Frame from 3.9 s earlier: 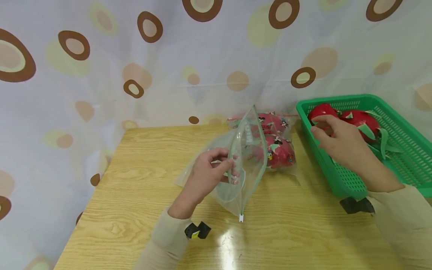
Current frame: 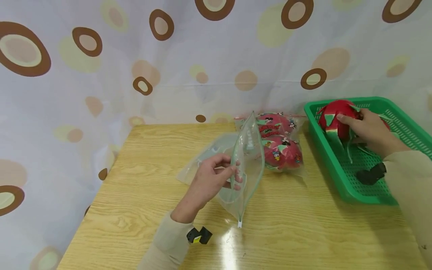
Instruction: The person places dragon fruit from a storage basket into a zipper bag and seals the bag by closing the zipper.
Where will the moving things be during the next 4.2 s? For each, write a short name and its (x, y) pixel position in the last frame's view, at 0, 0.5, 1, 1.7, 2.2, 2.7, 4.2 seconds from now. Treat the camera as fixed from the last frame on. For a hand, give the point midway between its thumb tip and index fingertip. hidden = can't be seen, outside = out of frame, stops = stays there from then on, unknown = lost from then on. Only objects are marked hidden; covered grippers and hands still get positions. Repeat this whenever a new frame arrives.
clear zipper bag with green print: (228, 167) (230, 166) (227, 165) (230, 165) (225, 165) (215, 164) (210, 182)
red dragon fruit: (339, 120) (340, 115) (326, 124) (297, 140) (269, 161) (265, 170) (257, 182)
left hand: (242, 164) (242, 163) (241, 163) (246, 162) (249, 162) (246, 165) (257, 179)
right hand: (347, 114) (349, 111) (338, 118) (314, 136) (284, 153) (280, 160) (265, 166)

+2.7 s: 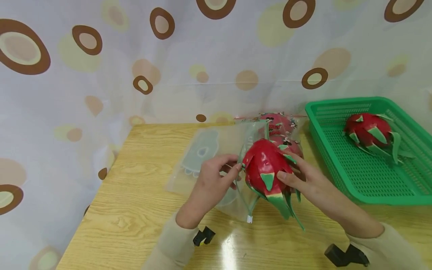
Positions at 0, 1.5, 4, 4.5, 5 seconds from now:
clear zipper bag with green print: (216, 164) (211, 182) (232, 176) (235, 174) (238, 171)
red dragon fruit: (267, 170) (259, 182) (205, 166) stops
left hand: (247, 165) (259, 179) (270, 177) (253, 162) (244, 155)
right hand: (281, 159) (267, 166) unknown

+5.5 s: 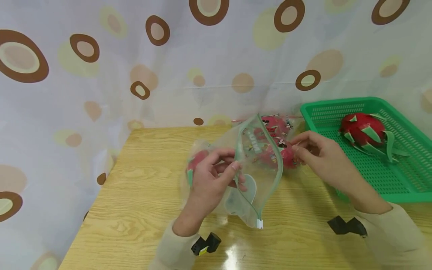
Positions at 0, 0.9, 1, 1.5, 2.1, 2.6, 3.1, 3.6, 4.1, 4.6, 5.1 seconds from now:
red dragon fruit: (363, 131) (361, 127) (360, 127) (359, 128) (358, 128) (352, 132) (344, 136) (348, 135) (351, 127) (354, 117) (353, 120)
left hand: (244, 159) (248, 162) (248, 162) (248, 164) (248, 167) (248, 168) stops
right hand: (294, 146) (350, 130) (353, 130) (360, 124) (364, 127) (354, 133) (343, 135) (349, 133) (352, 123) (355, 113) (357, 117)

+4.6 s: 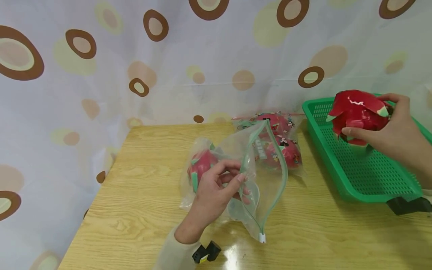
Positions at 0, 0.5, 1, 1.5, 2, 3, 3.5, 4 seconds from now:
clear zipper bag with green print: (234, 176) (235, 176) (235, 177) (234, 177) (231, 179) (228, 177) (227, 177) (228, 183)
red dragon fruit: (358, 116) (358, 120) (346, 124) (311, 135) (275, 154) (265, 166) (259, 173) (252, 170)
left hand: (248, 172) (247, 171) (247, 171) (248, 170) (247, 167) (241, 162) (243, 162) (256, 176)
right hand: (359, 111) (362, 116) (356, 118) (326, 125) (289, 147) (271, 156) (262, 165) (259, 157)

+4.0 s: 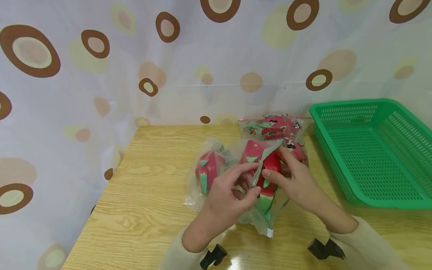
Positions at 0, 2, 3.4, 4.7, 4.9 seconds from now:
clear zipper bag with green print: (235, 182) (245, 188) stops
red dragon fruit: (261, 170) (239, 167) (245, 179) stops
left hand: (263, 176) (282, 185) (274, 188) (279, 238) (273, 229)
right hand: (267, 157) (242, 153) unknown

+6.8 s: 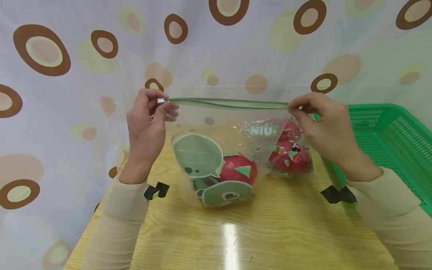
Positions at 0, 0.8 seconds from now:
clear zipper bag with green print: (226, 151) (234, 158)
red dragon fruit: (206, 178) (211, 193)
red dragon fruit: (238, 173) (247, 174)
left hand: (176, 101) (198, 118)

